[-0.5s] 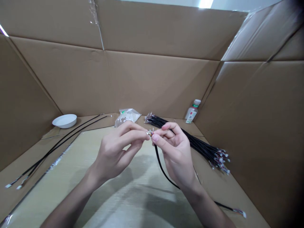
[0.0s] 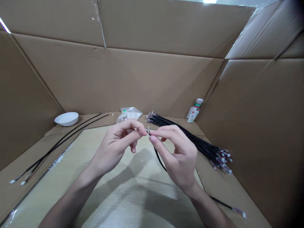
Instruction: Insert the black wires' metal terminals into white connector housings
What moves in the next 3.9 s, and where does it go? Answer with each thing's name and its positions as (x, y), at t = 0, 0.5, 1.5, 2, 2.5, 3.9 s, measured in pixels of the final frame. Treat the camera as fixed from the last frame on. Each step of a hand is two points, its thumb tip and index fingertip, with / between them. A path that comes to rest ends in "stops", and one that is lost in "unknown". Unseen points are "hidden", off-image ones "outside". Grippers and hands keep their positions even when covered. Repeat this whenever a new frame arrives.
black cable with metal terminals: (166, 170) (173, 185) (179, 181) (178, 176) (178, 174) (171, 178)
small white connector housing: (145, 131) (146, 135) (156, 142) (157, 141) (158, 141) (151, 131)
left hand: (144, 130)/(147, 137) (147, 134)/(147, 129) (157, 140)/(147, 129) (158, 140)/(148, 130) (159, 140)/(149, 130) (151, 131)/(137, 123)
right hand: (152, 137)/(149, 136) (151, 137)/(153, 141) (164, 145)/(163, 153) (165, 145)/(165, 152) (165, 144)/(165, 151) (158, 136)/(156, 134)

